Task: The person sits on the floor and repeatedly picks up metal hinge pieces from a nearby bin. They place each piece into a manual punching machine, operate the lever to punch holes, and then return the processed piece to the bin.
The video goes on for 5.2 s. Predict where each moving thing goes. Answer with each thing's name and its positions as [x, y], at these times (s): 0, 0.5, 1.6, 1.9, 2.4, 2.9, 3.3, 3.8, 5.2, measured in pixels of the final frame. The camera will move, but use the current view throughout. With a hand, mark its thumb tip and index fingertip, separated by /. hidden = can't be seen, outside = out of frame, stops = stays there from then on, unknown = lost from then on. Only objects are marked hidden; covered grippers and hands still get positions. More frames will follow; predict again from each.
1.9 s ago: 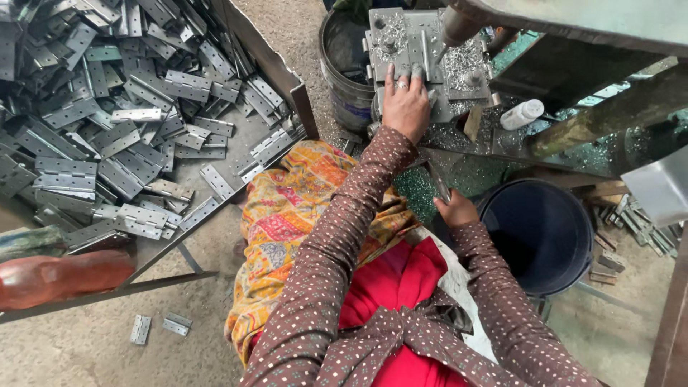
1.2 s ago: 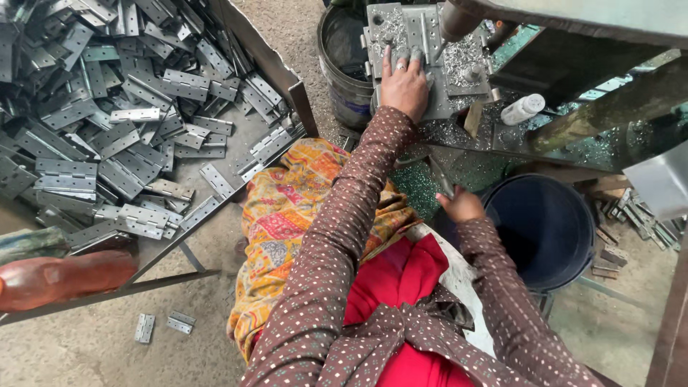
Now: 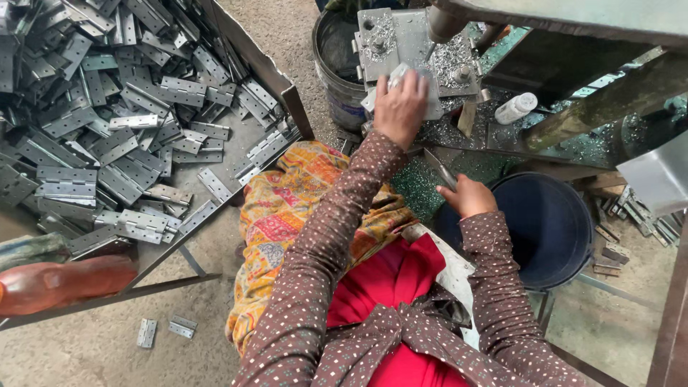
steel hinge: [396, 86] [423, 102] [420, 68] [420, 68] [416, 49] [414, 46] [406, 29] stops
steel hinge: [141, 226] [141, 226] [141, 226] [141, 226] [141, 226] [141, 226] [141, 226] [141, 226] [203, 150]
left hand: [425, 95]/[418, 79] [425, 131]/[412, 106] [418, 95]/[415, 83] [421, 104]/[413, 88] [412, 91]/[409, 79] [417, 82]/[410, 71] [412, 79]/[405, 73] [186, 174]/[169, 170] [199, 157]/[186, 151]
right hand: [439, 191]/[458, 190] [440, 191]/[460, 190] [435, 196]/[450, 193] [434, 198]/[445, 192] [434, 195]/[449, 195] [441, 191]/[455, 190] [430, 190]/[443, 189] [433, 193]/[449, 197] [431, 184]/[448, 183]

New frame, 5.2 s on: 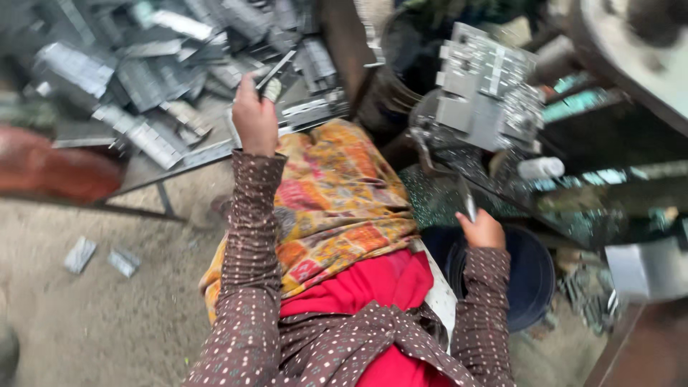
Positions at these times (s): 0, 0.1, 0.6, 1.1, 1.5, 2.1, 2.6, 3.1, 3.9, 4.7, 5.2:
metal machine lever handle: [470, 204] [473, 206] [476, 209] [474, 214] [457, 217] [465, 219] [459, 220] [474, 215] [461, 218] [458, 223] [489, 212]
steel hinge: [269, 84] [349, 71] [487, 119] [493, 118] [497, 112] [502, 103] [502, 103] [503, 94] [506, 90] [510, 84] [501, 129]
left hand: [270, 90]/[260, 78] [338, 91]/[338, 74] [491, 149]/[485, 119] [488, 136]/[490, 117] [491, 139]/[492, 123] [500, 131]/[492, 119] [491, 140]/[491, 123] [494, 131]/[490, 114] [492, 128]/[489, 116] [498, 118]/[495, 106] [493, 157]/[492, 146]
right hand: [458, 214]/[472, 220] [461, 215]/[475, 219] [465, 217]/[480, 222] [463, 222]/[477, 225] [449, 224]/[458, 227] [455, 223]/[468, 225] [453, 224]/[466, 228] [463, 228]/[478, 231] [456, 224]/[467, 229] [449, 225]/[460, 227] [498, 210]/[513, 208]

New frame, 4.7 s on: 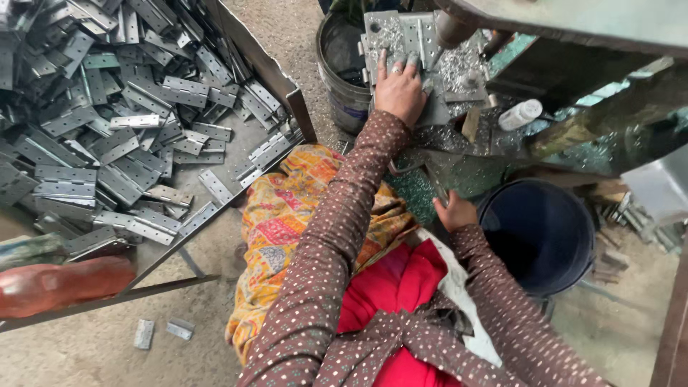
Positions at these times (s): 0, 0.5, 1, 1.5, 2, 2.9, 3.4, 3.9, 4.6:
metal machine lever handle: [441, 192] [451, 176] [448, 178] [446, 179] [440, 189] [437, 187] [436, 192] [450, 180] [446, 180]
steel hinge: [419, 45] [426, 93] [418, 82] [415, 101] [418, 83] [419, 79] [419, 72] [418, 55] [412, 45]
left hand: [419, 84]/[412, 73] [426, 124]/[421, 115] [430, 102]/[434, 90] [418, 124]/[405, 99] [421, 106]/[414, 87] [425, 106]/[415, 90] [423, 99]/[414, 84] [426, 90]/[414, 80] [417, 84]/[409, 71]
right hand: [433, 198]/[445, 195] [458, 171]/[473, 162] [459, 177]/[479, 162] [454, 179]/[466, 171] [431, 194]/[447, 192] [432, 198]/[444, 192] [432, 198]/[446, 195] [442, 193]/[460, 192] [439, 192]/[456, 190]

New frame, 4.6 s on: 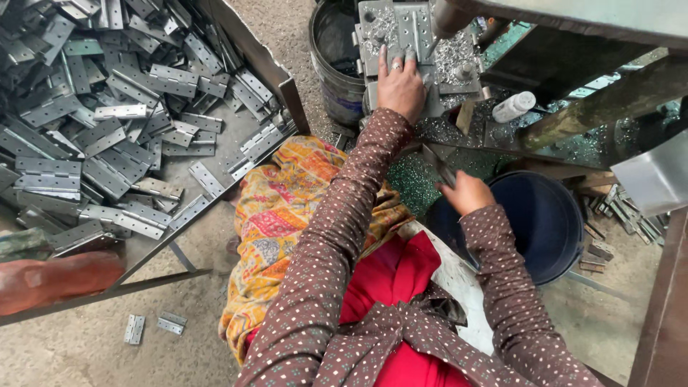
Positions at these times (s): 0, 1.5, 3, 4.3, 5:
metal machine lever handle: [446, 175] [443, 161] [447, 166] [450, 175] [444, 179]
steel hinge: [415, 38] [424, 23] stops
steel hinge: [143, 219] [113, 224] [272, 91] [426, 76] [425, 69]
left hand: [420, 77]/[411, 64] [154, 223]/[126, 226] [284, 81]/[266, 68] [429, 98]/[425, 80] [430, 96]/[422, 80]

